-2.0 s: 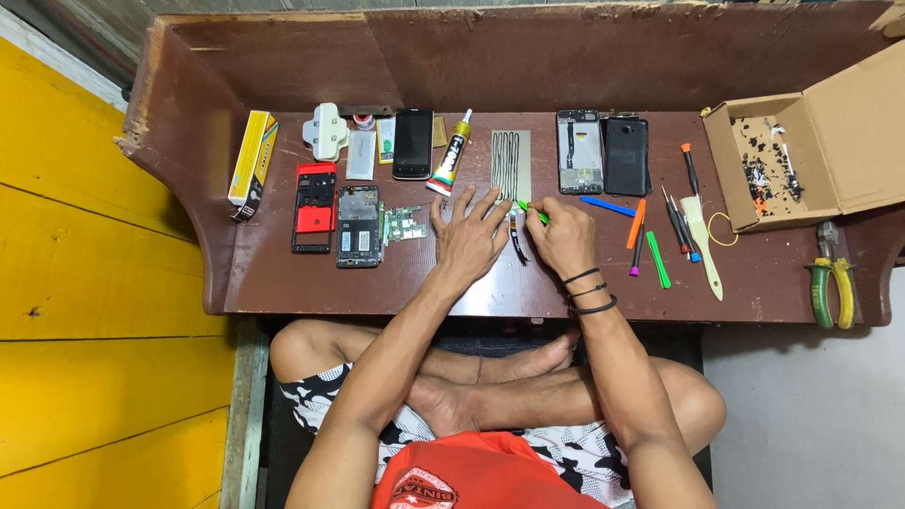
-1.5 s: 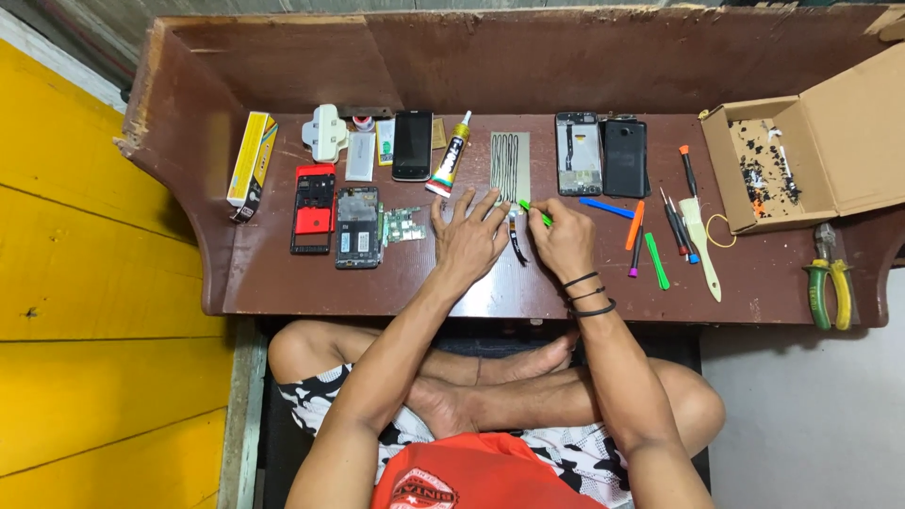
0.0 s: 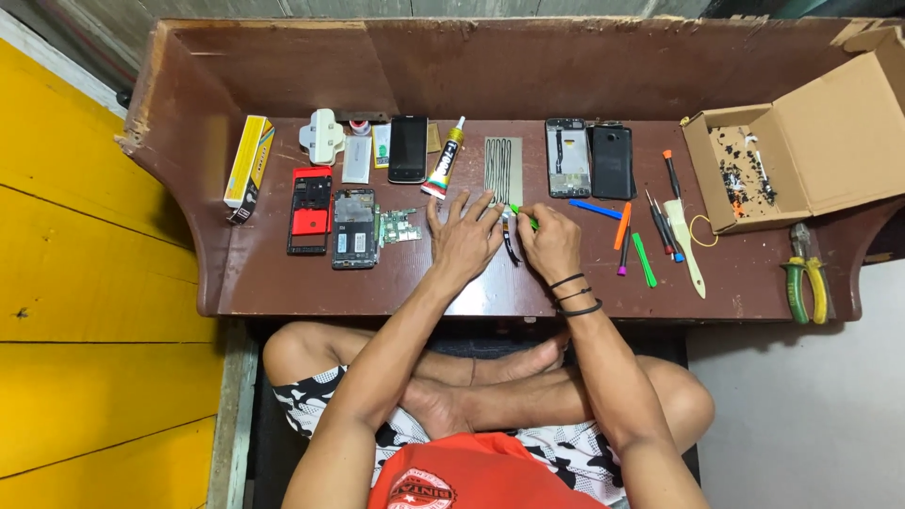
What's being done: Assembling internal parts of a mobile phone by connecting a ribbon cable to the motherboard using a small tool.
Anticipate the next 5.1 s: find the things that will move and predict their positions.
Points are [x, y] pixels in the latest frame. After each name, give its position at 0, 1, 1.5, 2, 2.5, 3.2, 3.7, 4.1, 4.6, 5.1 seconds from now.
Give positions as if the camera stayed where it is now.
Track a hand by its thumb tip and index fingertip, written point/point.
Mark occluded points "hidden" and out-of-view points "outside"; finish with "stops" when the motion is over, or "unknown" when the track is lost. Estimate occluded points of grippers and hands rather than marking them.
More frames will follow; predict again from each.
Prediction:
green plastic pry tool: [525, 216] [523, 212] [543, 193] [548, 203] stops
right hand: [522, 217]/[523, 216] [521, 213]/[521, 207] [529, 210]/[533, 189] [545, 202]/[541, 196] [536, 204]/[541, 197] [539, 203]/[543, 199] stops

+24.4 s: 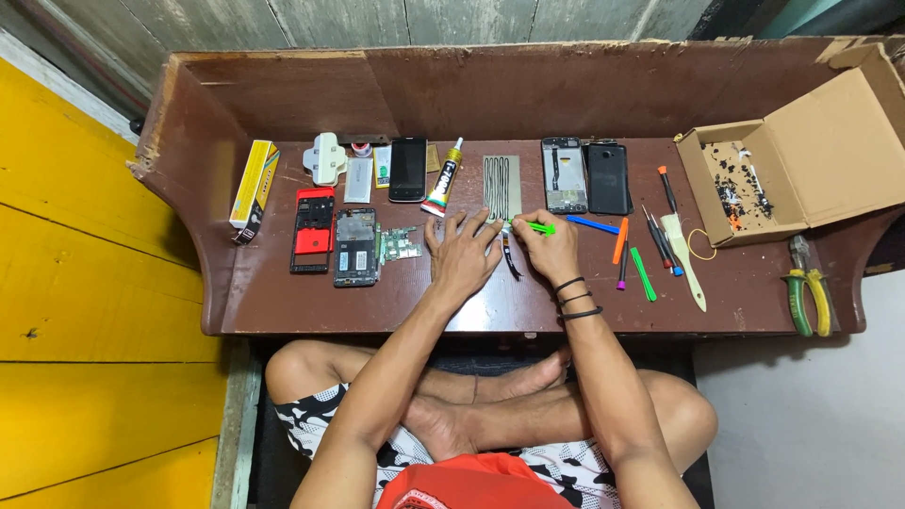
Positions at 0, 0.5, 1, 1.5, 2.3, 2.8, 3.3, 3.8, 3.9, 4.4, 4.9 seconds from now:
right hand: [517, 224]/[518, 218] [516, 223]/[516, 220] [516, 223]/[517, 220] [536, 214]/[529, 213] [533, 217]/[534, 224] stops

